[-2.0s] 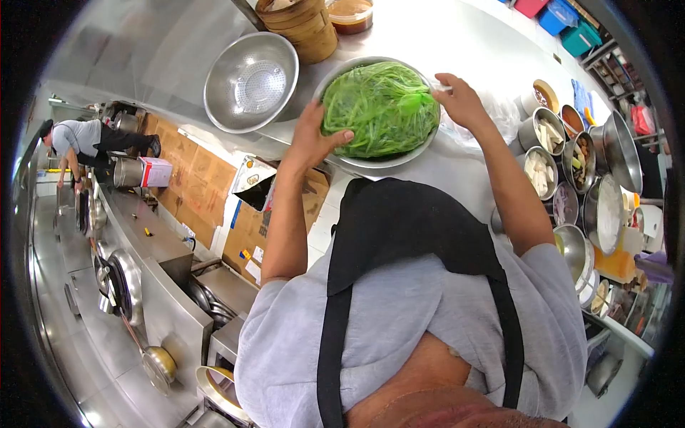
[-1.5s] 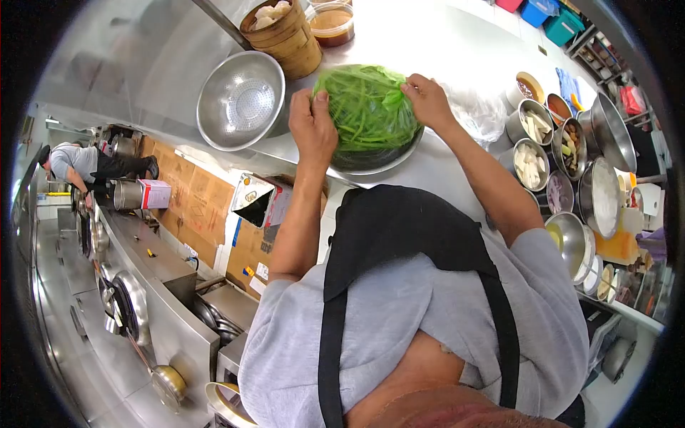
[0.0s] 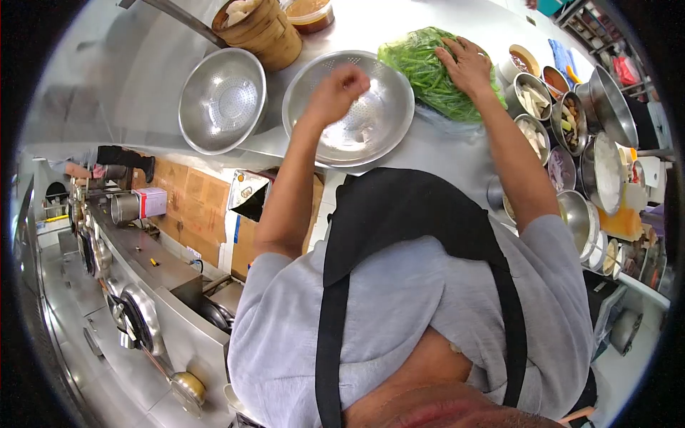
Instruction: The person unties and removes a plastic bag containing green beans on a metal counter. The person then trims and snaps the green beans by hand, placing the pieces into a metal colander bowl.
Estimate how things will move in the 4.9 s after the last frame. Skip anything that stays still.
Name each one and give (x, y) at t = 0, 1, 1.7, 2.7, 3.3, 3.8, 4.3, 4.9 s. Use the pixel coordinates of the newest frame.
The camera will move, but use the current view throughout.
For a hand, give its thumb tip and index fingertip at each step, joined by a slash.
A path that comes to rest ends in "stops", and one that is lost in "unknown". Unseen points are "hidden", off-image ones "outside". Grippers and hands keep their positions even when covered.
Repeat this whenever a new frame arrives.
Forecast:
green plastic bag of green beans: (439, 74) (425, 117) (395, 139) (410, 136) (406, 138) (411, 138) (424, 146) (413, 155)
perforated steel colander bowl: (349, 109) (318, 133) (119, 277) (127, 309) (149, 237) (163, 212) (300, 141) (342, 72)
left hand: (367, 86)/(366, 85) (289, 170)/(293, 165) (150, 291)/(143, 300) (149, 315)/(145, 320) (178, 253)/(170, 244) (183, 247)/(185, 233) (268, 193)/(274, 180) (318, 99)/(329, 107)
right hand: (437, 52)/(446, 39) (430, 115)/(441, 96) (413, 132)/(418, 109) (438, 158)/(468, 145) (437, 165)/(467, 150) (438, 165)/(464, 148) (405, 125)/(417, 105) (429, 166)/(427, 148)

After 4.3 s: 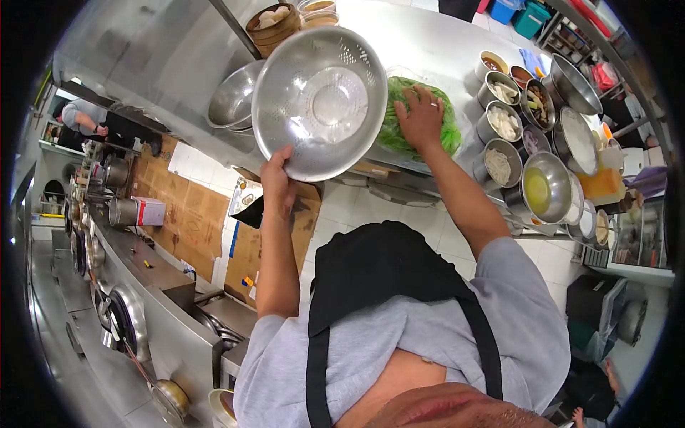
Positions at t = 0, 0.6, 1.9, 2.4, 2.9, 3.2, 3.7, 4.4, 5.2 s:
green plastic bag of green beans: (415, 120) (405, 115) (420, 98) (417, 100) (426, 91) (417, 77) stops
perforated steel colander bowl: (319, 103) (348, 72) stops
small bunch of green beans: hidden hidden hidden hidden hidden hidden (433, 87) (445, 100) (433, 98)
left hand: (286, 148)/(291, 143) (328, 92)/(336, 102) (420, 86)/(416, 87) (426, 86)/(421, 84) (399, 95)/(404, 81) (414, 105)/(412, 100) (423, 89)/(421, 85) (418, 103)/(412, 95) (430, 89)/(429, 90)
right hand: (399, 104)/(408, 90) (420, 132)/(417, 119) (419, 113)/(424, 103) (439, 98)/(440, 91) (460, 108)/(459, 100) (447, 90)/(449, 82) (451, 88)/(445, 85) (464, 103)/(457, 101) (442, 97)/(435, 99)

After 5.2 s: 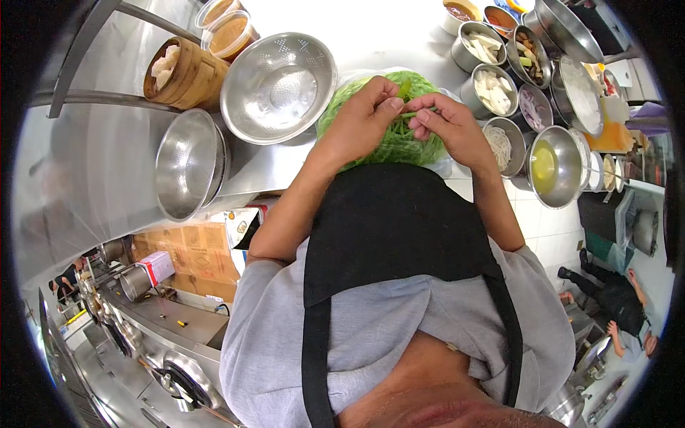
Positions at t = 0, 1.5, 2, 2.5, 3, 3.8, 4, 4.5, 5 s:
small bunch of green beans: (408, 113) (395, 105) (388, 87) (355, 79) (365, 80) (374, 76) (382, 75) (307, 82) (265, 87)
left hand: (400, 103)/(399, 101) (392, 111)/(385, 105) (382, 101)/(383, 92) (348, 76)/(358, 66) (359, 78)/(361, 69) (377, 80)/(373, 69) (384, 87)/(381, 75) (320, 79)/(315, 66) (270, 83)/(255, 69)
right hand: (420, 111)/(409, 111) (406, 111)/(407, 104) (394, 86)/(402, 81) (429, 88)/(417, 88) (390, 104)/(387, 100) (394, 96)/(381, 86) (395, 99)/(384, 84) unknown

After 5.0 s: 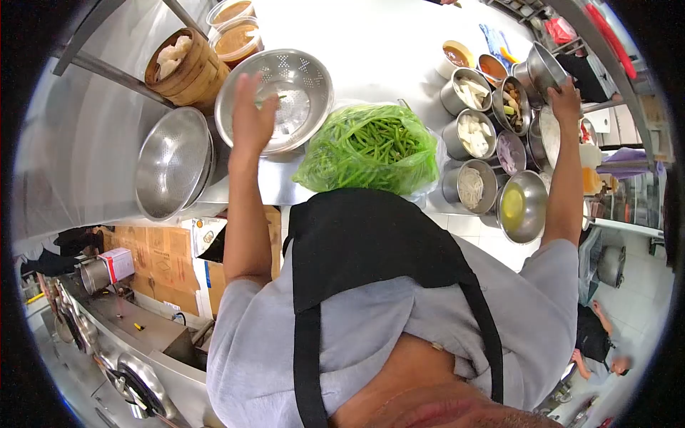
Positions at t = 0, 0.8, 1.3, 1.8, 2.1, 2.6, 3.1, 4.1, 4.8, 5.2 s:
shallow steel bowl: (548, 73) (393, 66) (388, 61) stops
handful of green beans: hidden hidden hidden (398, 128) (360, 144) (378, 128) (394, 152) (390, 122) (378, 147) (372, 154)
left hand: (274, 96)/(261, 79) (313, 126)/(313, 110) (344, 144)/(348, 131) (380, 135)/(388, 124) (362, 119)/(372, 119) (382, 135)/(387, 131) (399, 159)/(390, 155) (385, 135)/(390, 126) (363, 150)/(361, 140) (351, 162)/(347, 152)
right hand: (548, 90)/(559, 83) (402, 89)/(405, 82) (412, 116)/(416, 114) (404, 134)/(403, 131) (371, 162)/(367, 166) (416, 144)/(414, 148) (402, 155)/(400, 149) (443, 129)/(433, 133) (404, 157)/(396, 150) (402, 158)/(398, 154)

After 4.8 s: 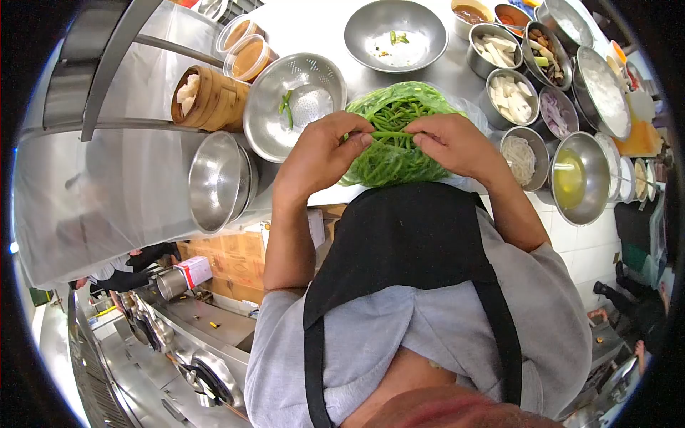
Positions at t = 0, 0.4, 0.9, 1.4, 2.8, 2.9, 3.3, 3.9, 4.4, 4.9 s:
handful of green beans: (387, 135) (384, 142) (377, 103) (396, 106) (413, 137) (414, 121) (373, 112) (403, 104) (379, 121) (373, 137)
left hand: (368, 142)/(366, 131) (364, 156)/(359, 146) (387, 117)/(387, 118) (409, 110)/(405, 105) (407, 147)/(403, 138) (413, 135)/(403, 131) (372, 103)/(371, 108) (409, 113)/(394, 103) (376, 138)/(363, 135) (381, 149)/(371, 140)
right hand: (420, 139)/(413, 132) (419, 140)/(417, 137) (444, 114)/(437, 121) (419, 125)/(415, 127) (429, 137)/(424, 137) (426, 123)/(421, 122) (416, 136)/(406, 148) (453, 97)/(441, 107) (415, 122)/(406, 118) (416, 134)/(414, 137)

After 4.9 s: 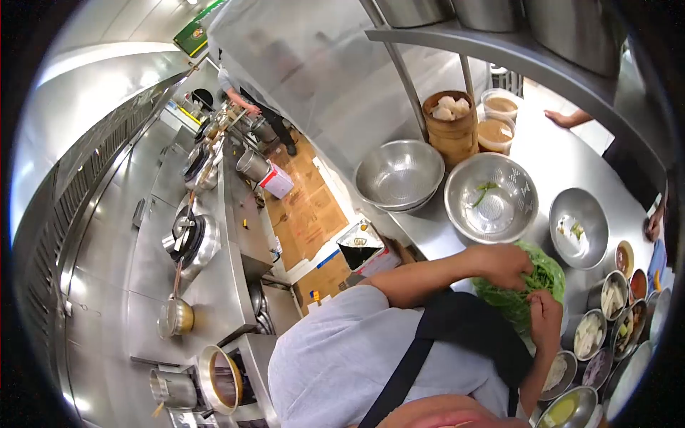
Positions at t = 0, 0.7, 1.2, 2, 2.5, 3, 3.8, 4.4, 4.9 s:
handful of green beans: (528, 280) (535, 270) (527, 284) (534, 248) (536, 223) stops
few green bean pods: hidden hidden hidden hidden hidden (561, 270) (559, 248) (539, 286) (537, 292)
left hand: (519, 289)/(517, 278) (538, 279)/(536, 277) (529, 293)/(528, 288) (534, 233)/(536, 219) (532, 233)/(537, 229) (551, 271)/(559, 268) (561, 250)/(563, 250) (555, 284)/(562, 281) (533, 291)/(530, 285)
right hand: (537, 300)/(533, 301) (540, 289)/(534, 296) (541, 285)/(535, 291) (569, 304)/(562, 292) (572, 300)/(563, 295) (561, 295)/(558, 284) (566, 291)/(564, 275) (559, 290)/(555, 287) (548, 296)/(543, 292)

